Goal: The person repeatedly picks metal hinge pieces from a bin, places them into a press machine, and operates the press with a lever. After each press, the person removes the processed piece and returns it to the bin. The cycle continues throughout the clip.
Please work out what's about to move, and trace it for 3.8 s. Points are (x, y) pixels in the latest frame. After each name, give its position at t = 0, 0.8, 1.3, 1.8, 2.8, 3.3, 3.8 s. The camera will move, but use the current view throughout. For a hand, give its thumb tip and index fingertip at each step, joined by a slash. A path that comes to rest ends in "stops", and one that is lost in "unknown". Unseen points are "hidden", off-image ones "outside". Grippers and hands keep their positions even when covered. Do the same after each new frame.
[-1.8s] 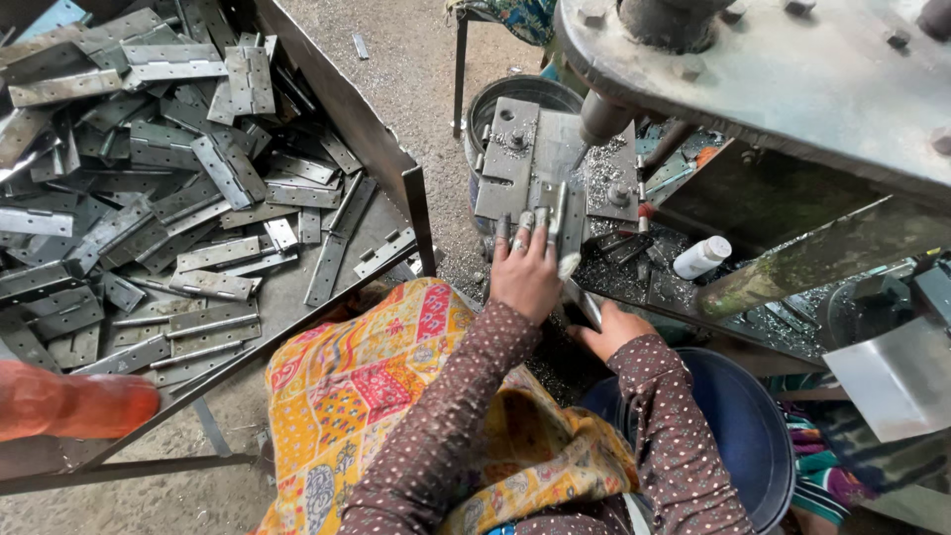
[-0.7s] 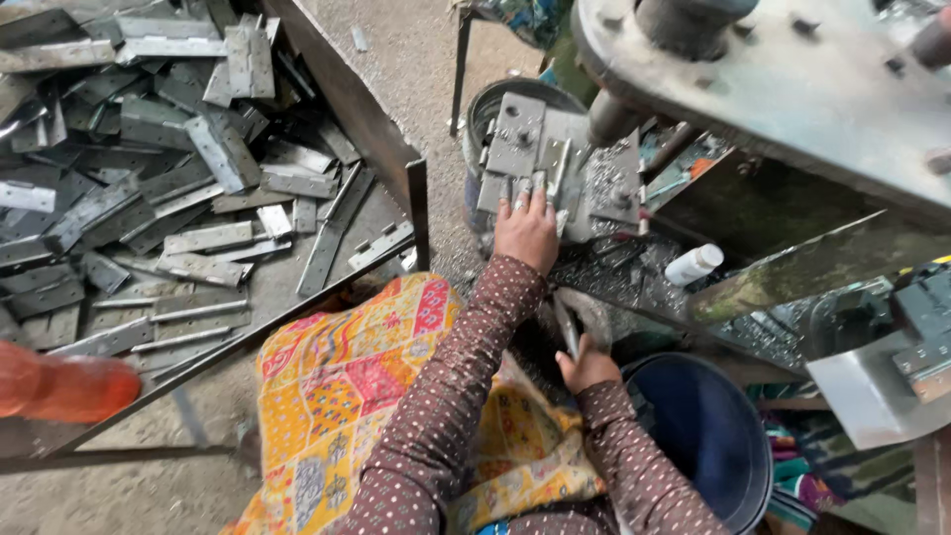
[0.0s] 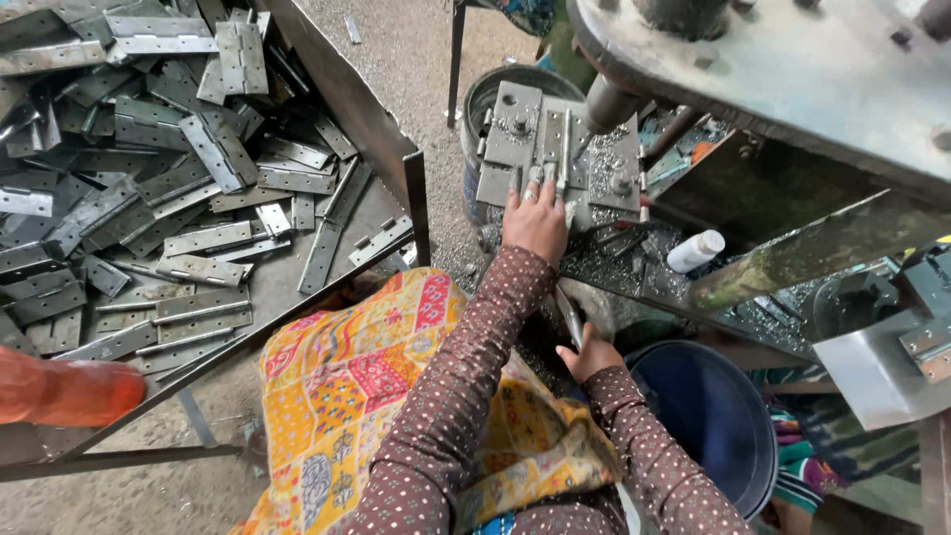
metal press lever: (569, 317) (591, 299) (604, 299) (603, 294) (601, 294) (599, 293) (582, 304)
steel hinge: (562, 144) (565, 122) stops
steel hinge: (201, 270) (201, 270) (183, 277) (184, 273) (186, 269) (221, 268) (533, 217)
left hand: (557, 214)/(555, 202) (474, 193)/(467, 175) (224, 267)/(184, 266) (224, 264)/(183, 259) (208, 251)/(190, 274) (242, 297)/(203, 277) (518, 238)/(520, 206)
right hand: (561, 347)/(588, 329) (574, 322)/(603, 318) (594, 330)/(620, 328) (593, 324)/(618, 322) (589, 323)/(614, 322) (589, 324)/(614, 316) (574, 335)/(605, 324)

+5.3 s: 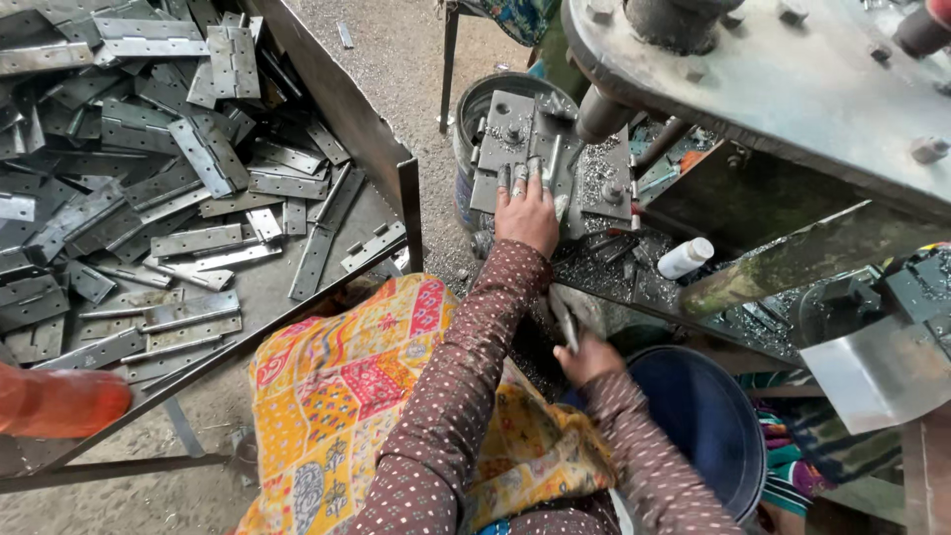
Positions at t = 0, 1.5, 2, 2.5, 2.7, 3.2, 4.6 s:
metal press lever: (565, 321) (574, 307) (574, 309) (573, 304) (574, 308) (579, 304) (568, 323)
steel hinge: (553, 160) (555, 135) (588, 243) (534, 178) (555, 203) (554, 187) (559, 146)
left hand: (547, 201)/(541, 188) (550, 189)/(551, 180) (573, 248)/(571, 236) (522, 208)/(506, 180) (554, 236)/(544, 212) (545, 220)/(540, 208) (556, 195)/(552, 184)

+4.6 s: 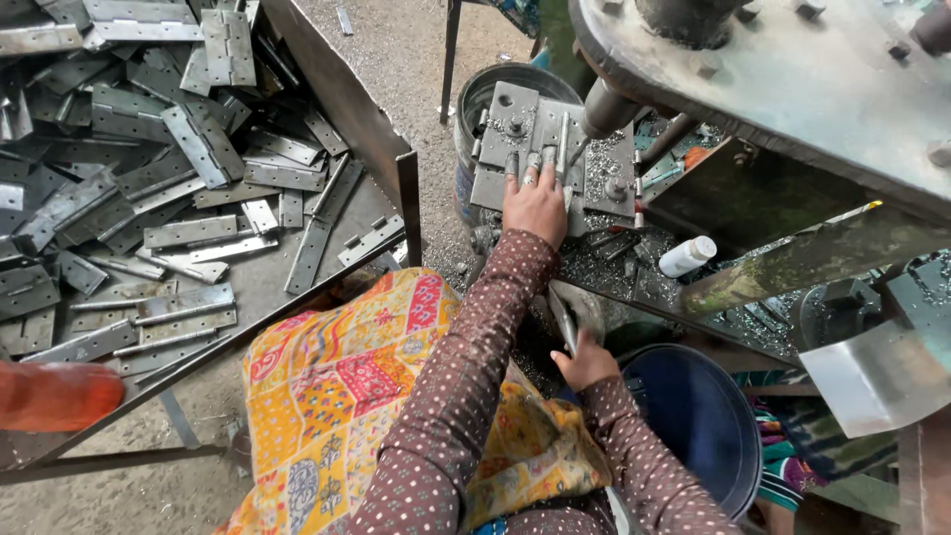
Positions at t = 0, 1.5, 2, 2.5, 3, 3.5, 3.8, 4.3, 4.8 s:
metal press lever: (565, 321) (595, 297) (592, 295) (580, 308) (581, 307) (581, 307) (569, 320) (566, 327) (572, 313)
steel hinge: (562, 141) (571, 121) (571, 121) (571, 121) (571, 121) (571, 121) (571, 121) hidden hidden
steel hinge: (336, 187) (348, 168) (348, 175) (522, 209) (568, 202) (569, 188) (571, 181) (567, 167) (572, 150)
left hand: (558, 191)/(554, 180) (346, 194)/(336, 171) (349, 206)/(330, 192) (517, 248)/(495, 208) (569, 239)/(556, 224) (556, 217)/(551, 204) (555, 219)/(549, 203) (554, 201)/(549, 190) (562, 195)/(558, 185)
right hand: (554, 348)/(585, 328) (582, 326)/(611, 327) (579, 325)/(606, 324) (568, 337)/(600, 327) (568, 343)/(599, 329) (569, 339)/(601, 325) (557, 354)/(581, 344) (556, 353)/(584, 337) (564, 346)/(594, 330)

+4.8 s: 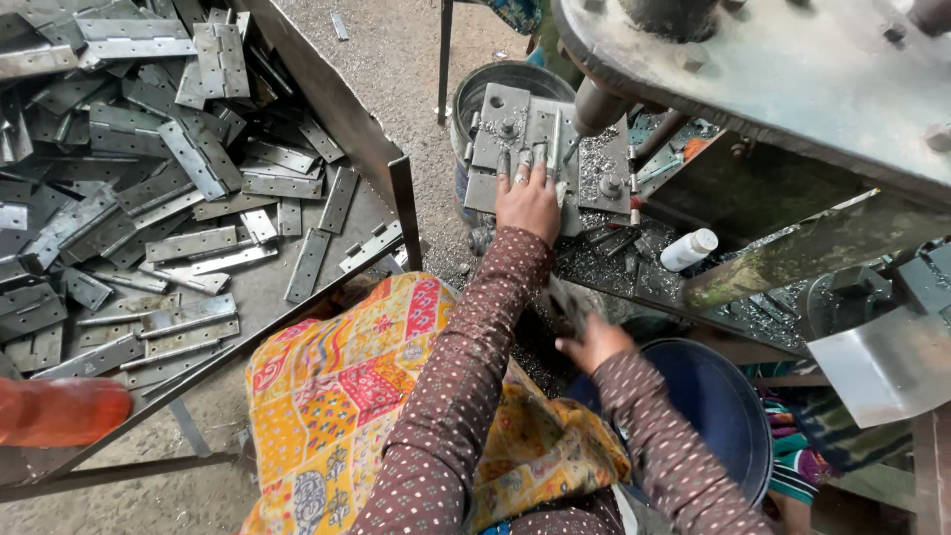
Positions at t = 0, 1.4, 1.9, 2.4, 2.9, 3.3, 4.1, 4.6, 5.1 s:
steel hinge: (554, 144) (554, 116) (558, 209) (553, 213) (566, 206) (525, 191) (546, 176) (546, 177) (550, 170)
left hand: (550, 190)/(546, 180) (544, 171)/(542, 168) (544, 264)/(546, 232) (538, 262)/(535, 226) (557, 219)/(548, 208) (540, 218)/(508, 186) (543, 221)/(537, 200) (541, 208)/(537, 189) (535, 196)/(533, 188)
right hand: (561, 342)/(591, 324) (552, 346)/(580, 330) (566, 321)/(598, 313) (558, 324)/(590, 316) (559, 328)/(587, 315) (559, 332)/(590, 314) (569, 329)/(601, 312) (558, 340)/(586, 322) (559, 347)/(585, 331)

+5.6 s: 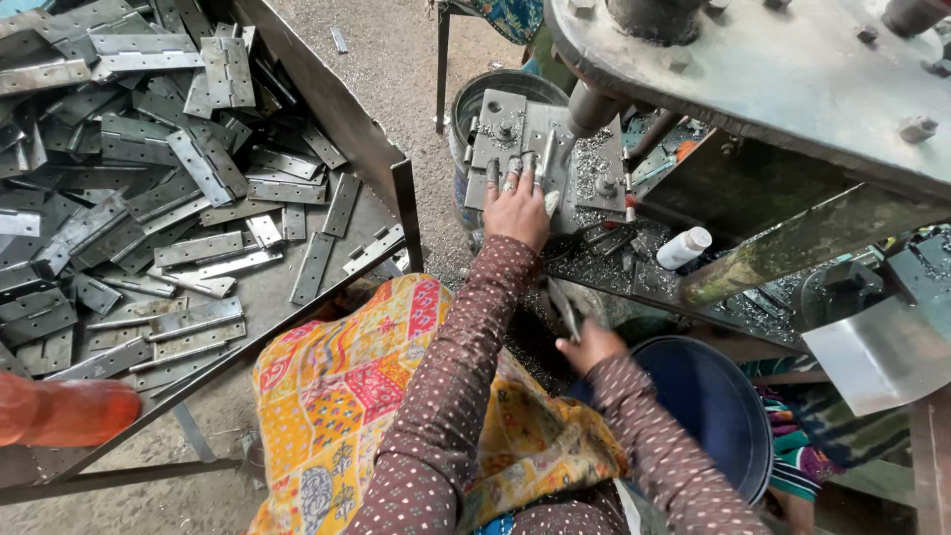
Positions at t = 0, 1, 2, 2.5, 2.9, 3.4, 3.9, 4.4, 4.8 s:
metal press lever: (563, 311) (574, 294) (590, 300) (586, 295) (581, 305) stops
steel hinge: (545, 158) (547, 135) (554, 126) stops
steel hinge: (311, 272) (311, 272) (324, 246) (306, 238) (390, 156) (520, 187) (531, 185) (543, 207) (550, 182)
left hand: (536, 194)/(533, 190) (539, 190)/(539, 182) (328, 261)/(321, 251) (309, 264)/(295, 244) (359, 211)/(364, 183) (498, 221)/(507, 189) (491, 213)/(508, 172) (549, 243)/(512, 212) (546, 218)/(538, 200)
right hand: (558, 343)/(583, 340) (565, 326)/(594, 311) (579, 330)/(607, 332) (577, 326)/(602, 326) (572, 337)/(601, 332) (567, 337)/(597, 326) stops

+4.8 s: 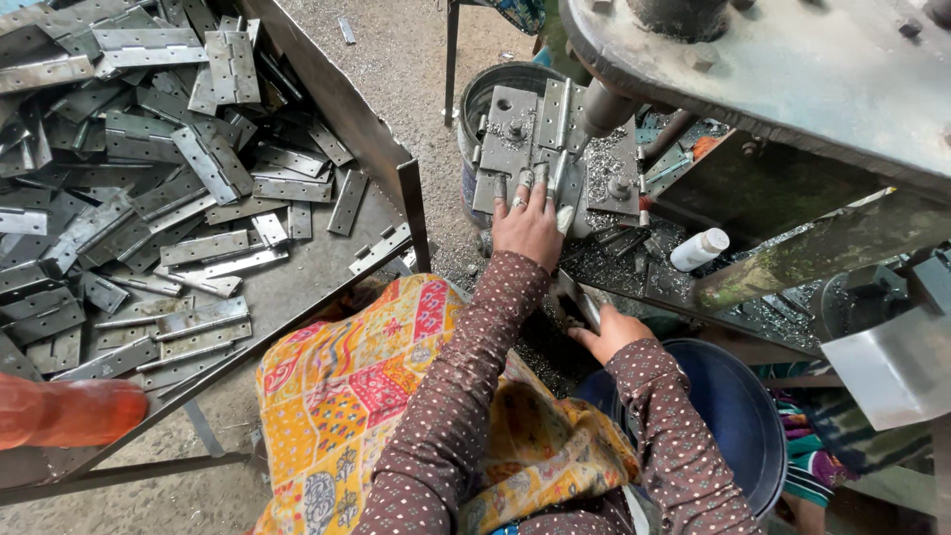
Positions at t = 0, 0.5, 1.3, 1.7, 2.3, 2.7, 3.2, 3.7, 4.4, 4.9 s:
metal press lever: (584, 303) (580, 313) (580, 303) (582, 302) (583, 300) (584, 304) (582, 306) (579, 301) (572, 320) (579, 301)
steel hinge: (556, 181) (556, 184) (560, 141) (558, 137) (561, 132) (583, 246) (552, 189) (561, 173) (557, 160) (561, 138)
left hand: (552, 217)/(544, 199) (548, 219)/(546, 204) (556, 194)/(555, 182) (555, 198)/(554, 185) (553, 190)/(554, 181) (568, 260)/(568, 246) (542, 209)/(534, 180) (559, 220)/(552, 203) (548, 198)/(545, 187) (559, 193)/(554, 184)

